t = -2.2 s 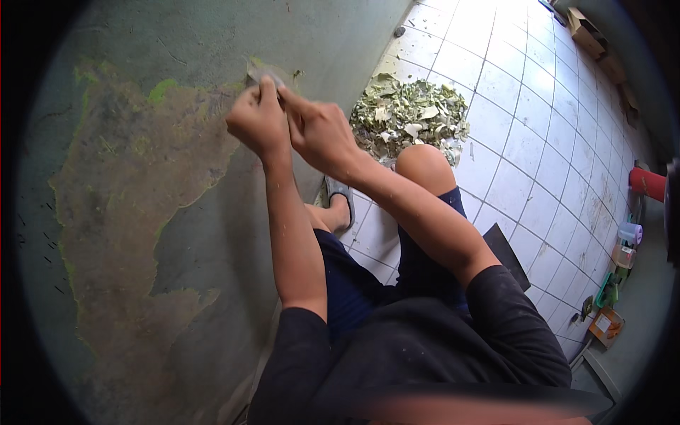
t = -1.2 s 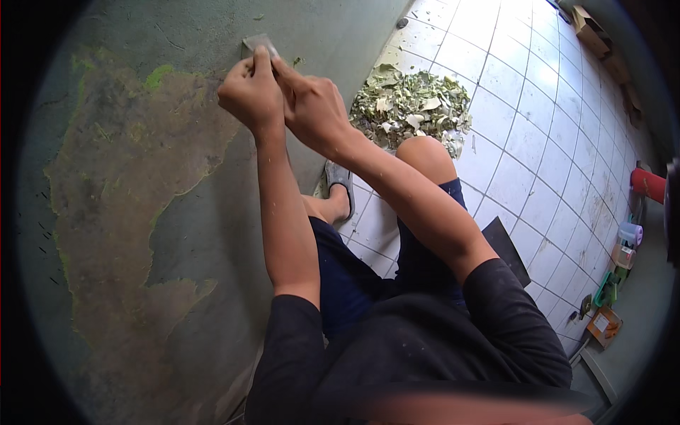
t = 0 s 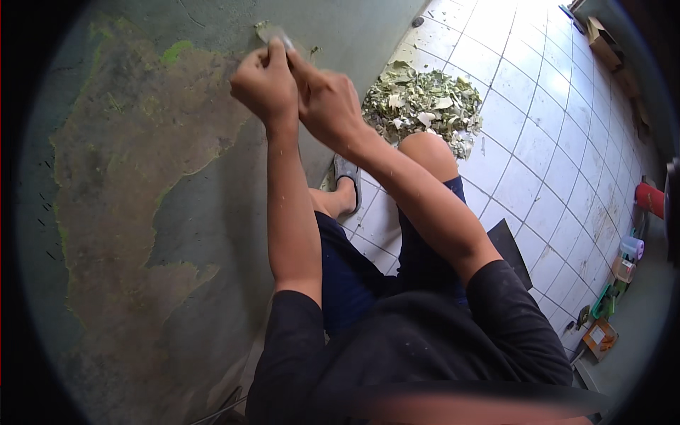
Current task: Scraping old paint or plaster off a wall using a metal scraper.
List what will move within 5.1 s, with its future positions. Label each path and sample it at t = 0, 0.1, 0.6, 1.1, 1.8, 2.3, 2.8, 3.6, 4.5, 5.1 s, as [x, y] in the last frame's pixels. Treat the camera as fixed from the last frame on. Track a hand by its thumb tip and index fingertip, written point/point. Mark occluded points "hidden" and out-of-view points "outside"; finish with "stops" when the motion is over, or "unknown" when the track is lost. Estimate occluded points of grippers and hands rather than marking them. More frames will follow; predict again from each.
metal scraper with wooden handle: [287, 49] [288, 66] [283, 57] [280, 48] [280, 67] [279, 71] [266, 71] [292, 85] [313, 109] [310, 115]
left hand: [275, 44]/[274, 61] [275, 52]/[276, 70] [277, 51]/[279, 68] [267, 47]/[270, 68] [265, 54]/[274, 73] [264, 55]/[273, 74] [251, 56]/[262, 78] [278, 71]/[286, 90] [299, 101]/[310, 112] [296, 100]/[312, 105]
right hand: [296, 87]/[292, 53] [296, 94]/[291, 61] [299, 88]/[291, 57] [294, 85]/[285, 56] [294, 91]/[284, 64] [291, 95]/[283, 64] [283, 102]/[275, 70] [307, 106]/[304, 83] [324, 116]/[317, 106] [312, 125]/[320, 121]

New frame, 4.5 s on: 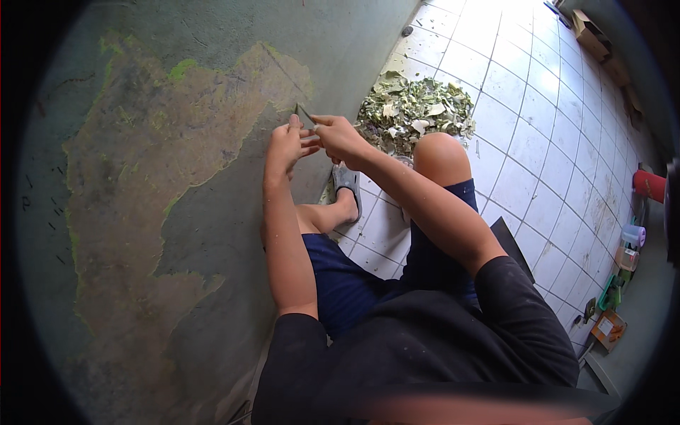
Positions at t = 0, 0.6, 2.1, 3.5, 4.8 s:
metal scraper with wooden handle: [308, 122] [305, 128] [304, 115] [301, 108] [305, 115]
left hand: [294, 115]/[306, 126] [292, 115]/[307, 118] [293, 106]/[306, 113] [287, 100]/[303, 110] [290, 104]/[305, 116]
right hand: [319, 128]/[312, 119] [309, 138]/[315, 134] [311, 128]/[323, 142] stops

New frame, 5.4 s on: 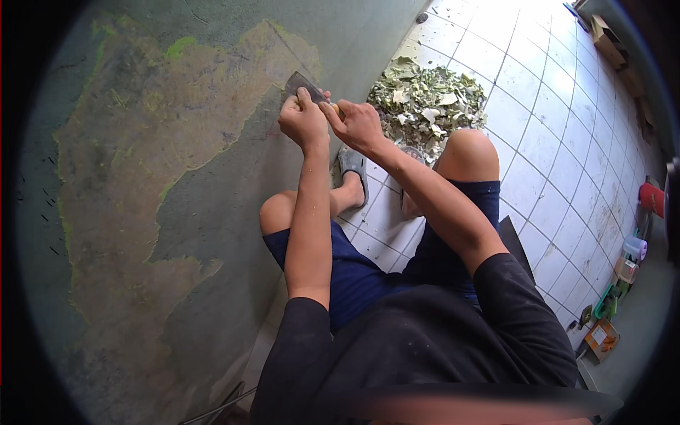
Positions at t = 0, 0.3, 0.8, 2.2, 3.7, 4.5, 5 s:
metal scraper with wooden handle: [317, 96] [310, 94] [315, 101] [305, 98] [303, 107] [305, 94] [313, 98]
left hand: [302, 89]/[316, 98] [298, 85]/[313, 99] [301, 92]/[315, 106] [292, 90]/[306, 103] [291, 97]/[301, 113] [298, 86]/[300, 101] [302, 107]/[308, 125]
right hand: [321, 109]/[340, 121] [316, 106]/[334, 119] [322, 114]/[341, 126] [313, 109]/[331, 123] [313, 119]/[326, 137] [314, 108]/[315, 133] [319, 111]/[313, 100]

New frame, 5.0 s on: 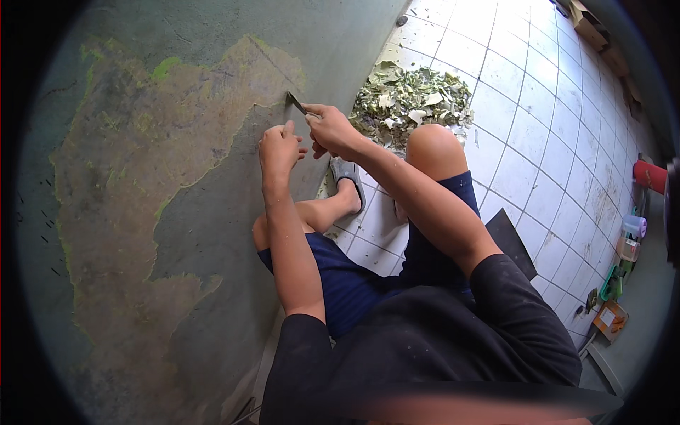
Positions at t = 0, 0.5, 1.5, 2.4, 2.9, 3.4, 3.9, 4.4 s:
metal scraper with wooden handle: [301, 108] [269, 120] [281, 124] [263, 158] [268, 166] [267, 160] [271, 155] [271, 147]
left hand: [291, 118]/[298, 135] [281, 145]/[287, 154] [287, 151]/[308, 156] [274, 192]/[272, 190] [273, 188]/[273, 198] [273, 177]/[273, 186] [281, 175]/[280, 180] [281, 168]/[278, 168]
right hand: [308, 121]/[301, 111] [282, 138]/[275, 121] [288, 137]/[284, 113] [269, 152]/[266, 138] [265, 136]/[256, 152] [269, 125]/[267, 138] [269, 121]/[271, 137] [270, 113]/[270, 129]

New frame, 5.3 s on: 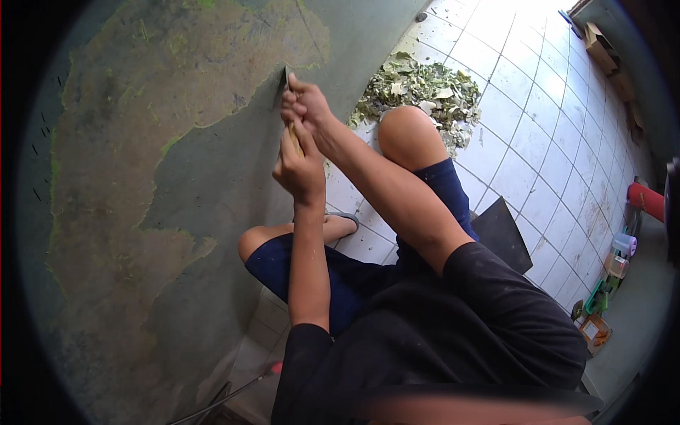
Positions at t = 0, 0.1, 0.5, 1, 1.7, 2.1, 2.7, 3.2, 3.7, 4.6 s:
metal scraper with wooden handle: [289, 106] [291, 111] [292, 123] [298, 105] [288, 120] [297, 102] [296, 100] [292, 112] [292, 118] [292, 112]
left hand: [300, 126]/[296, 126] [304, 127]/[299, 128] [303, 132]/[299, 133] [308, 120]/[303, 121] [301, 130]/[298, 132] [308, 124]/[306, 125] [305, 121]/[303, 122] [305, 126]/[304, 126] [308, 131]/[310, 133] [306, 130]/[306, 133]

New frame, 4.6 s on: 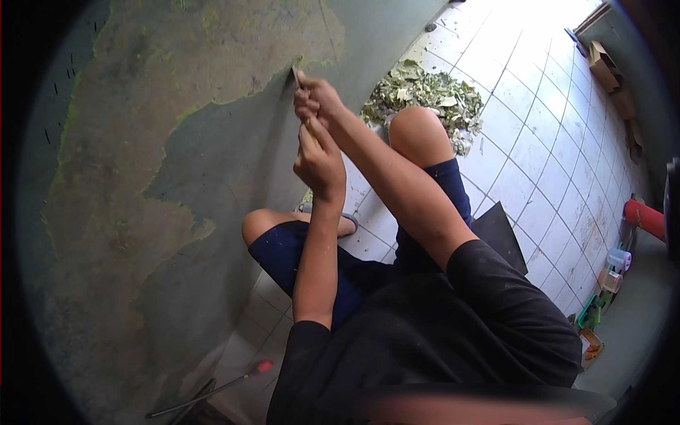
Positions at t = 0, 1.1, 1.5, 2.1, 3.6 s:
metal scraper with wooden handle: [303, 102] [313, 82] [305, 96] [311, 89] [300, 83]
left hand: [316, 119]/[315, 123] [323, 104]/[322, 105] [320, 110]/[319, 111] [325, 107]/[323, 110] [310, 107]/[310, 109]
right hand: [300, 68]/[298, 82] [307, 59]/[305, 69] [303, 66]/[300, 75] [308, 58]/[308, 73] [301, 52]/[297, 66]

